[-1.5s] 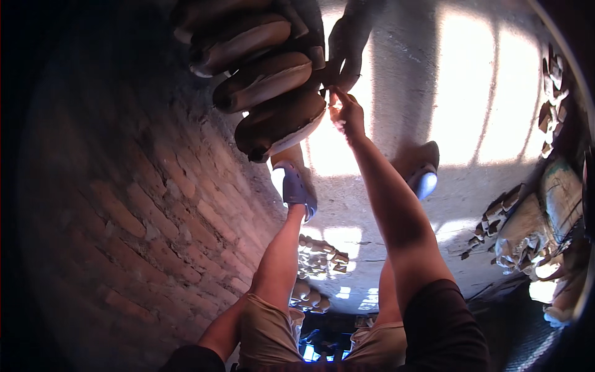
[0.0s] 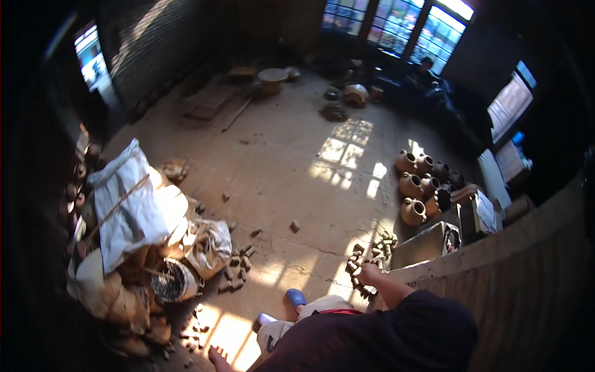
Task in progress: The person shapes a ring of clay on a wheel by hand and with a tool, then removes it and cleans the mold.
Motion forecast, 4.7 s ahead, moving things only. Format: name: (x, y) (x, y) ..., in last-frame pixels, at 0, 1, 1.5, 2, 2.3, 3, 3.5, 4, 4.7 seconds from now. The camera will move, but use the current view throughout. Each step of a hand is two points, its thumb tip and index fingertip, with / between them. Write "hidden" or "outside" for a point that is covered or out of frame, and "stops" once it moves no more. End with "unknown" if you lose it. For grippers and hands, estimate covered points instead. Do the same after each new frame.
left hand: (208, 344)/(211, 345) (216, 264)/(216, 265) (242, 203)/(243, 206) (237, 142)/(236, 144) (246, 100)/(246, 103) (255, 99)/(254, 104) (250, 81)/(248, 85) (260, 67)/(259, 70) (288, 53)/(288, 56)
right hand: (354, 279)/(362, 276) (357, 252)/(358, 252) (355, 192)/(356, 195) (334, 167)/(335, 172) (325, 152)/(327, 156) (339, 99)/(340, 101) (313, 88)/(316, 91) (319, 84)/(321, 86) (322, 55)/(322, 58)

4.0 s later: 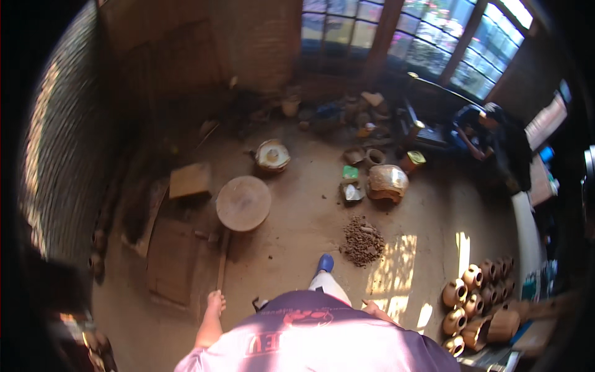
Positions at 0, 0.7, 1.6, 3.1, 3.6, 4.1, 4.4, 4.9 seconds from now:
left hand: (221, 290)/(222, 291) (278, 304)/(280, 305) (267, 201)/(270, 204) (262, 159)/(265, 163) (278, 141)/(282, 143) (238, 133)/(239, 138) (214, 148)/(216, 152) (186, 141)/(188, 145)
right hand: (362, 310)/(365, 305) (365, 243)/(366, 245) (330, 139)/(331, 143) (340, 152)/(343, 157) (340, 108)/(344, 112) (283, 86)/(286, 88) (254, 90)/(256, 92) (197, 95)/(198, 96)

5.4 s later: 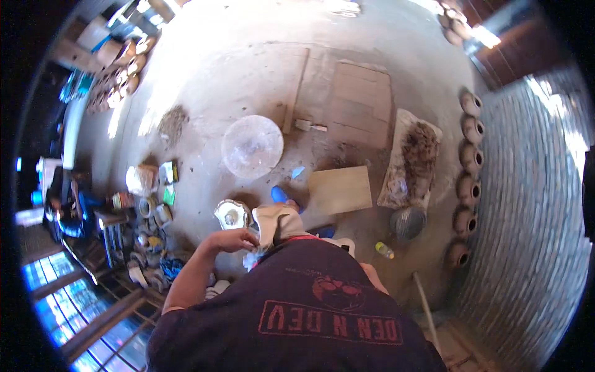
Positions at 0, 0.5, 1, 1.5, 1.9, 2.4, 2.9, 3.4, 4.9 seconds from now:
white plaster mold half: (232, 215) (232, 215) (232, 215) (232, 215) (232, 215) (232, 215) (230, 219) (230, 220) (243, 157)
left hand: (253, 247)/(257, 242) (235, 244)/(244, 244) (283, 244)/(294, 242) (270, 202)/(269, 206) (260, 203)/(257, 205) (253, 203)/(253, 207) (239, 223)/(245, 229) (241, 219)/(243, 220) (248, 174)/(246, 174)
right hand: (353, 265)/(353, 270) (349, 222)/(352, 228) (339, 135)/(345, 142) (258, 128)/(259, 126) (252, 146)/(250, 146) (281, 170)/(283, 168) (281, 171)/(274, 167) (278, 171)/(272, 167) (299, 168)/(297, 169)

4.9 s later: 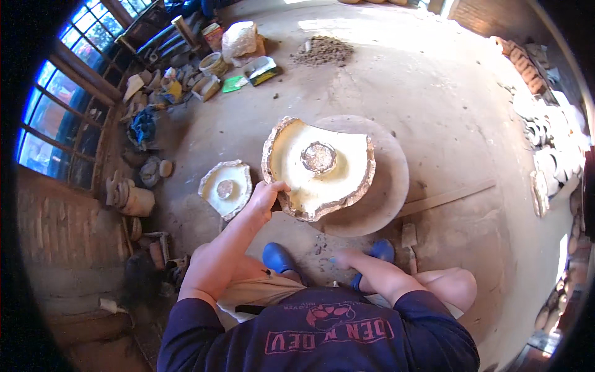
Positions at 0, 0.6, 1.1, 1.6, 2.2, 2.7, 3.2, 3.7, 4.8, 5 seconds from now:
white plaster mold half: (318, 165) (329, 168) (330, 165) (330, 167) (332, 173) (336, 173) (335, 172) (332, 171) (337, 175) (341, 172)
light blue scraper: (333, 260) (385, 173) (364, 186) (350, 197) (344, 225) (354, 208) (358, 202) (358, 218) (366, 211) (367, 206)
left hand: (286, 187)/(287, 183) (294, 177)/(287, 173) (294, 177)/(281, 177) (302, 184)/(293, 188) (308, 194)/(313, 205) (297, 178)/(299, 177) (298, 182)/(301, 182) (298, 182)/(302, 180) (297, 179)/(302, 181) (303, 185)/(310, 190)
right hand: (338, 263)/(336, 259) (387, 175)/(388, 173) (368, 187)/(374, 185) (359, 197)/(366, 195) (356, 229)/(365, 231) (365, 218)/(372, 224) (365, 216)/(372, 222) (370, 221)/(370, 228) (379, 216)/(378, 222) (375, 212)/(375, 217)

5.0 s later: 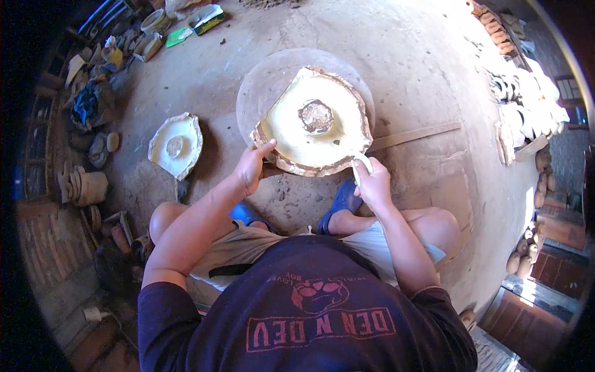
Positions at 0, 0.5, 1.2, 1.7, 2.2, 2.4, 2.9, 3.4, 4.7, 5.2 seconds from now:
white plaster mold half: (314, 121) (328, 126) (331, 121) (334, 119) (340, 116) (337, 115) (338, 115) (339, 118) (329, 123) (328, 127)
light blue scraper: (360, 165) (361, 176) (370, 170) (363, 167) (350, 166) (337, 168) (320, 163) (317, 158) (345, 95) (320, 102)
left hand: (272, 139)/(279, 143) (293, 147)/(309, 160) (289, 141)/(308, 154) (303, 147)/(316, 155) (313, 148)/(328, 156) (315, 147)/(330, 157) (312, 146)/(328, 155) (310, 146)/(329, 155) (301, 154)/(304, 163) (288, 150)/(292, 159)
right hand: (356, 163)/(355, 167) (356, 175)/(358, 180) (365, 166)/(367, 173) (360, 165)/(362, 170) (344, 166)/(350, 170) (331, 165)/(339, 171) (318, 164)/(327, 168) (311, 162)/(320, 165) (351, 102)/(354, 99) (329, 107)/(328, 104)

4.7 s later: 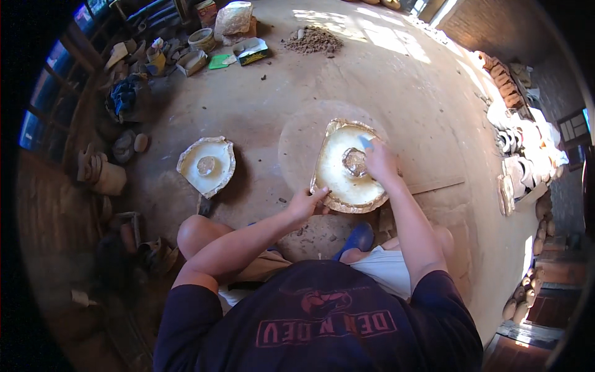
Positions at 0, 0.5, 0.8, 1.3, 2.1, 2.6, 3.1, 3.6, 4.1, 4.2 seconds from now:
white plaster mold half: (351, 165) (350, 168) (346, 168) (343, 167) (336, 166) (331, 163) (329, 161) (325, 157) (322, 141) (325, 125)
light blue scraper: (365, 143) (346, 147) (339, 166) (336, 194) hidden hidden hidden (381, 174) hidden hidden
left hand: (326, 186)/(326, 195) (316, 182)/(317, 191) (308, 171)/(308, 183) (305, 168)/(291, 160) (285, 170)/(300, 173) (296, 158)/(281, 147) (291, 147)/(278, 134) (283, 146)/(271, 137) (282, 133)/(274, 120) (275, 123)/(263, 107)
right hand: (370, 149)/(373, 147) (352, 152)/(352, 149) (346, 170)/(346, 168) (338, 201)/(335, 198) (317, 187)/(308, 185) (361, 234)/(363, 227) (376, 163)/(374, 160) (379, 180)/(380, 174) (360, 160)/(365, 161) (368, 150)/(372, 148)

